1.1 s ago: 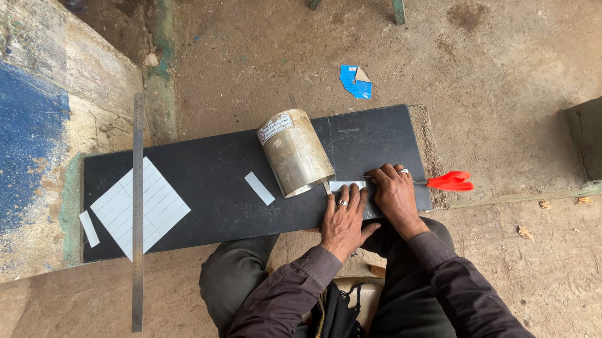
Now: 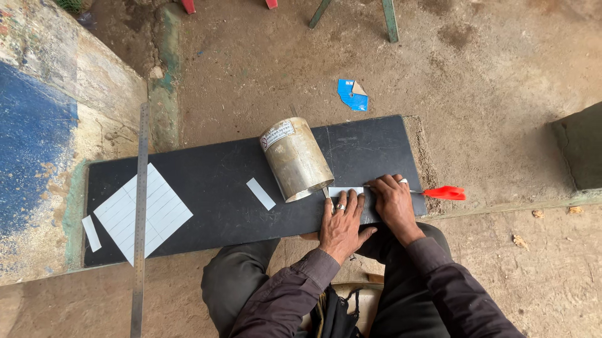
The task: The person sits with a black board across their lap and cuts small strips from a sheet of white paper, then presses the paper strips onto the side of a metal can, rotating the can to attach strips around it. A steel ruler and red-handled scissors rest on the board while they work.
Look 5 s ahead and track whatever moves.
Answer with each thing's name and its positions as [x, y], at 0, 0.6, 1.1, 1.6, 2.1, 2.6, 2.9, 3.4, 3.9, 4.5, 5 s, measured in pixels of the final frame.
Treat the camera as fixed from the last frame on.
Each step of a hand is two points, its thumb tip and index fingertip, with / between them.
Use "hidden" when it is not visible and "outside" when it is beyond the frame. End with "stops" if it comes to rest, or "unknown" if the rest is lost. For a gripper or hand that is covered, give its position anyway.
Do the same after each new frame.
red-handled scissors: [420, 192] [420, 190] [419, 192] [418, 192] [409, 182] [407, 178] stops
white paper strip: [346, 191] [346, 191] [346, 192] [346, 192] [347, 191] [345, 196] [341, 198] [342, 194] [348, 209] [343, 250] [347, 264]
left hand: [376, 228]/[360, 193] [375, 229]/[356, 194] [375, 229]/[356, 194] [376, 229]/[356, 194] [372, 224]/[353, 194] [322, 223]/[314, 210] [311, 226]/[304, 217] [331, 196]/[328, 197] [328, 214]/[328, 214] [333, 246]/[332, 244] [338, 262]/[343, 249]
right hand: [375, 189]/[368, 184] [381, 198]/[368, 188] [383, 201]/[369, 191] [384, 203]/[368, 194] [363, 176]/[360, 164] [357, 198]/[363, 187] [350, 197]/[362, 183] [352, 195]/[364, 181] [368, 211]/[367, 211] [342, 264]/[342, 244] [346, 278]/[343, 260]

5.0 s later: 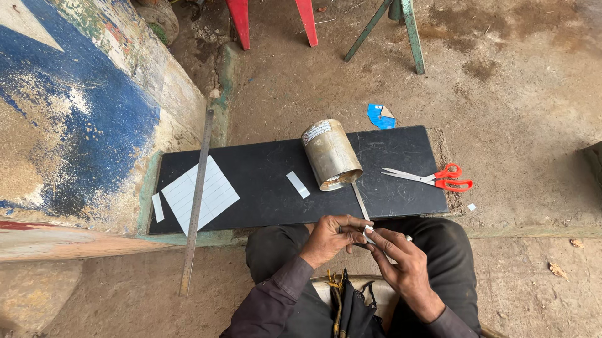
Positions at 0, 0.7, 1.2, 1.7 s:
white paper strip: [373, 237] [373, 236] [355, 213] [348, 203]
left hand: [365, 237]/[370, 226] [362, 232]/[367, 228] [352, 214]/[356, 210] [343, 204]/[347, 199]
right hand: [371, 248]/[370, 229] [367, 240]/[378, 224] [357, 219]/[361, 213] [347, 209]/[352, 201]

